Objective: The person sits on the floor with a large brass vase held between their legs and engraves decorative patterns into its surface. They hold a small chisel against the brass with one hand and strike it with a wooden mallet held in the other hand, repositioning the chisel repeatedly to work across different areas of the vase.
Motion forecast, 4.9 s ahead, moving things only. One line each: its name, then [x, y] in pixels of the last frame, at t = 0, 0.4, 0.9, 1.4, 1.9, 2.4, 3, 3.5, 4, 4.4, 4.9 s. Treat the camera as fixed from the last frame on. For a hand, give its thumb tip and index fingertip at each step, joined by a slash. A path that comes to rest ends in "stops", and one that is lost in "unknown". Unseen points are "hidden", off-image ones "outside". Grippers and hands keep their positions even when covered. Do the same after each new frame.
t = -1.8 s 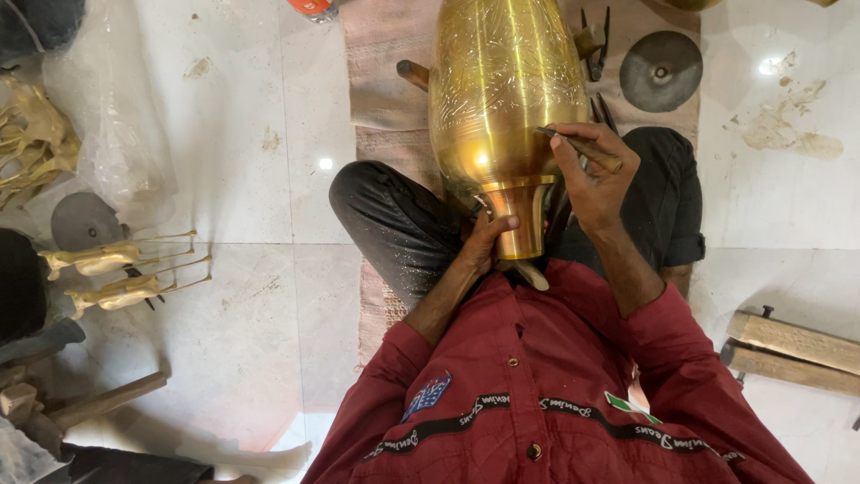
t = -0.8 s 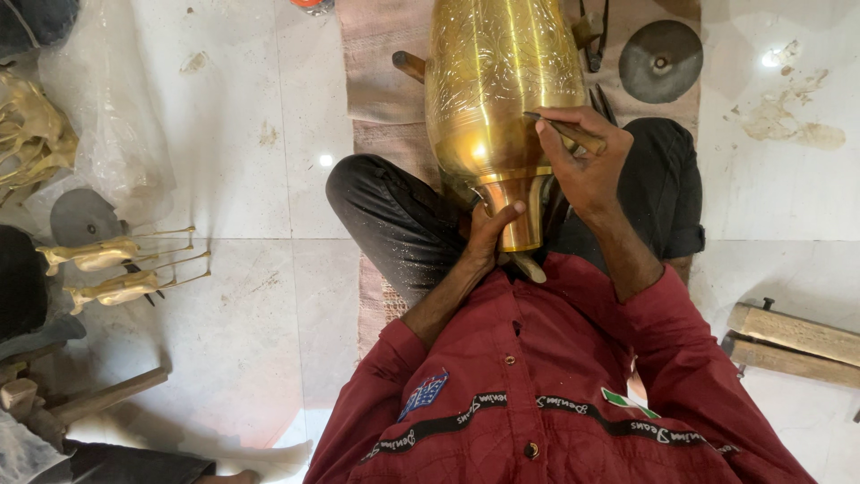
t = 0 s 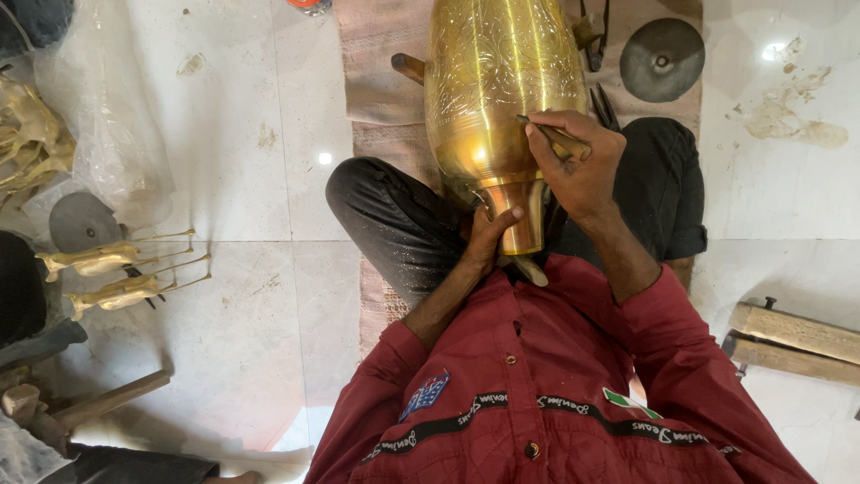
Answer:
small engraving chisel: [555, 136] [555, 134] [554, 135] [552, 144] [550, 157] [554, 174] [594, 157] [585, 142] [584, 139] [586, 140] [579, 136]
left hand: [518, 211]/[515, 193] [518, 212]/[519, 192] [517, 211]/[516, 192] [517, 211]/[519, 193] [516, 211]/[518, 191] [515, 210]/[516, 190] [535, 204]/[524, 190] [502, 207]/[530, 194] [515, 203]/[517, 186] [528, 205]/[522, 190] [513, 207]/[514, 184]
right hand: [530, 128]/[532, 116] [528, 128]/[531, 115] [528, 127]/[530, 114] [527, 134]/[530, 121] [529, 147]/[531, 134] [530, 162]/[531, 153] [570, 146]/[571, 137] [562, 134]/[564, 122] [559, 130]/[564, 116] [563, 134]/[567, 121] [553, 129]/[555, 114]

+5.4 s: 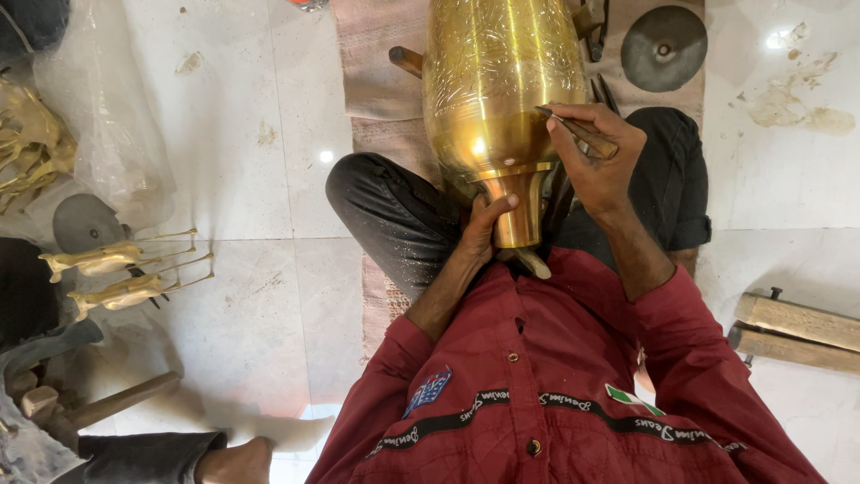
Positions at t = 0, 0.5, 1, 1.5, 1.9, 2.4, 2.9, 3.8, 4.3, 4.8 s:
left hand: [515, 200]/[522, 181] [547, 194]/[506, 185] [535, 202]/[535, 183] [542, 201]/[528, 176] [538, 204]/[525, 177] stops

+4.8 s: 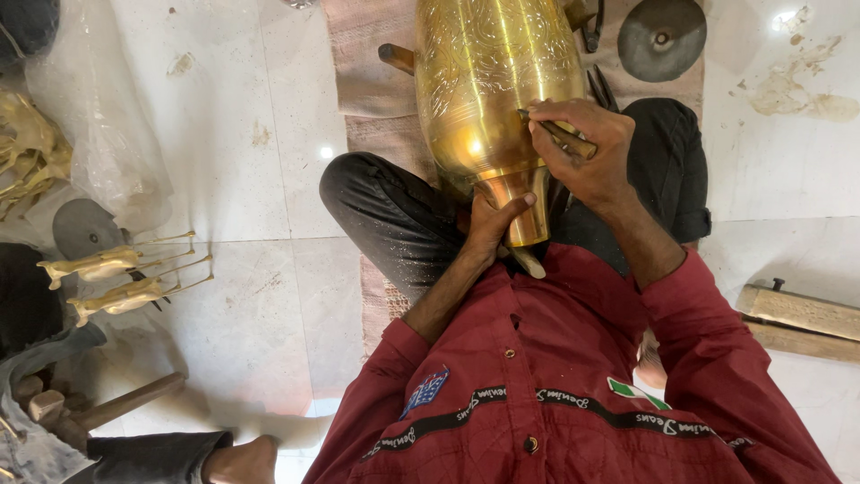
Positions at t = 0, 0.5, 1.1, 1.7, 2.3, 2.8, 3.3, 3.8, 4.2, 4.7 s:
small engraving chisel: [559, 132] [560, 151] [568, 156] [621, 113] [624, 119] [562, 137] [553, 130] [549, 126] [548, 132] [549, 144]
left hand: [530, 199]/[521, 177] [529, 199]/[519, 174] [516, 197]/[522, 177] [543, 188]/[489, 172] [545, 196]/[466, 182] [538, 195]/[495, 178] stops
right hand: [534, 125]/[534, 108] [536, 142]/[536, 128] [541, 149]/[539, 137] [608, 102]/[613, 97] [612, 110]/[616, 107] [538, 131]/[539, 115] [528, 123]/[529, 106] [523, 119]/[525, 105] [525, 125]/[527, 109] [528, 135]/[529, 123]

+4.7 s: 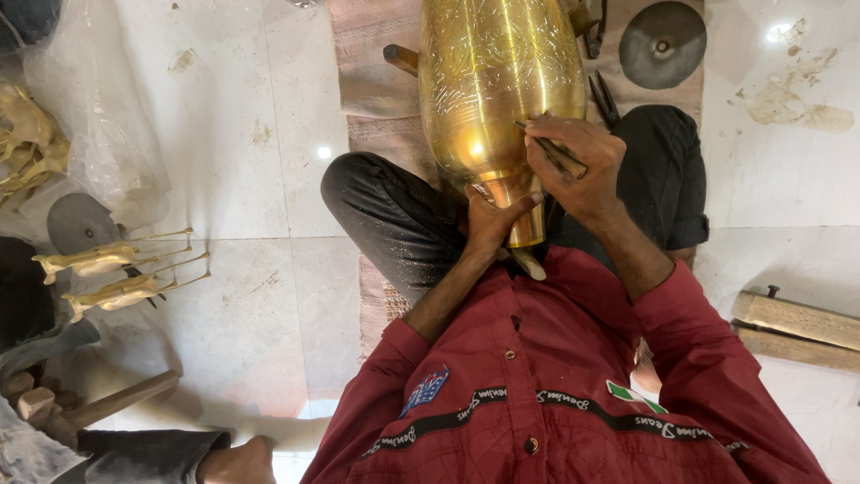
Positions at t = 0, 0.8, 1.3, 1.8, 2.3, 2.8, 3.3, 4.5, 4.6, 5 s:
small engraving chisel: [551, 148] [555, 173] [589, 135] [577, 150] [586, 153] [620, 153] [610, 153] [603, 150] stops
left hand: [537, 197]/[498, 178] [533, 198]/[497, 180] [534, 196]/[495, 178] [535, 196]/[491, 176] [535, 193]/[488, 179] [529, 201]/[520, 178] [524, 197]/[516, 176] [517, 199]/[520, 182] stops
right hand: [530, 138]/[532, 126] [532, 161]/[534, 149] [567, 124]/[569, 116] [558, 134]/[559, 124] [562, 142]/[562, 134] [604, 137]/[606, 135] [596, 137]/[599, 133] [583, 136]/[587, 131] stops

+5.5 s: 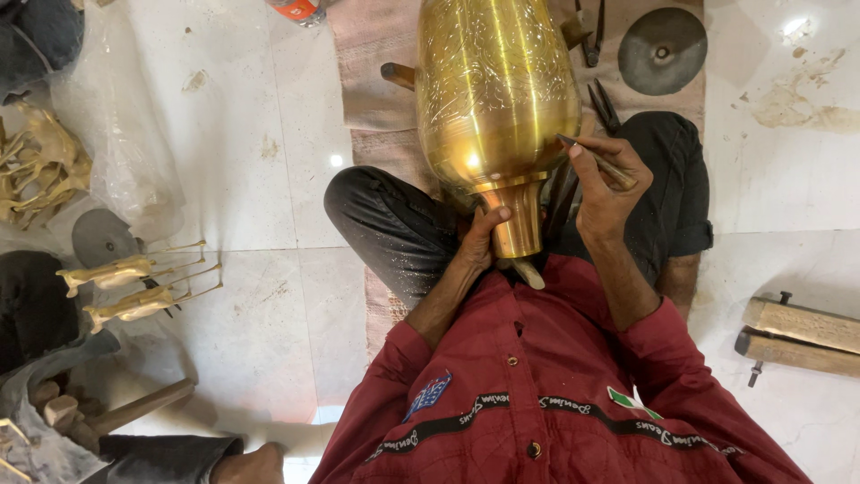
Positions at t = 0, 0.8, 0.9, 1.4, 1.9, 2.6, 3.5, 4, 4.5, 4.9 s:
small engraving chisel: [598, 161] [601, 159] [598, 158] [591, 163] [576, 166] [582, 160] [544, 150] [538, 148] stops
right hand: [577, 148]/[581, 141] [579, 146]/[585, 138] [577, 146]/[583, 139] [568, 148]/[573, 140] [557, 154]/[561, 142] [558, 150]/[563, 139] [519, 143]/[522, 126] [514, 143]/[517, 127] stops

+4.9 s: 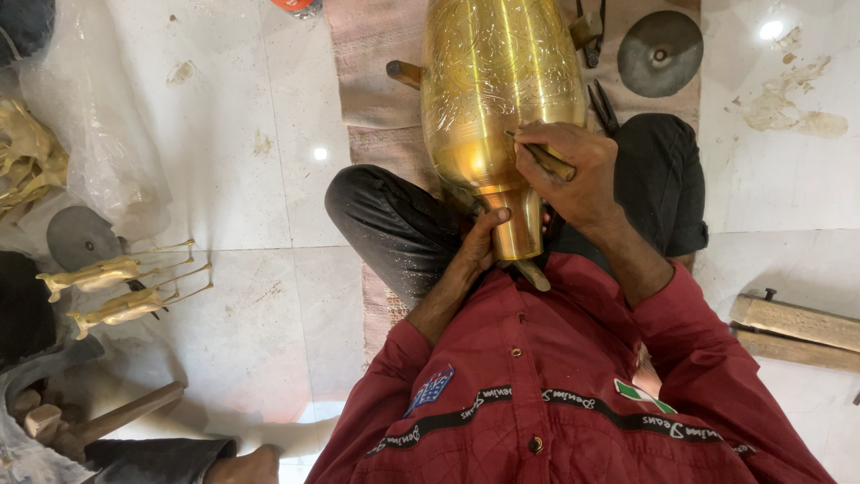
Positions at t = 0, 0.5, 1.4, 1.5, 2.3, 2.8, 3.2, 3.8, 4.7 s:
small engraving chisel: [542, 155] [544, 168] [590, 155] [605, 144] [627, 137] [582, 154] [546, 151] [546, 150] [548, 166]
left hand: [505, 211]/[532, 196] [504, 209]/[532, 195] [506, 211]/[530, 192] [514, 212]/[526, 192] [540, 207]/[508, 186] [540, 210]/[528, 192] [540, 211]/[524, 196] [541, 213]/[527, 202] [540, 209]/[515, 191]
right hand: [518, 146]/[520, 133] [522, 161]/[522, 147] [560, 146]/[560, 138] [584, 131]/[589, 124] [618, 128]/[621, 126] [553, 149]/[556, 136] [524, 142]/[525, 127] [522, 142]/[524, 127] [523, 161]/[525, 144]

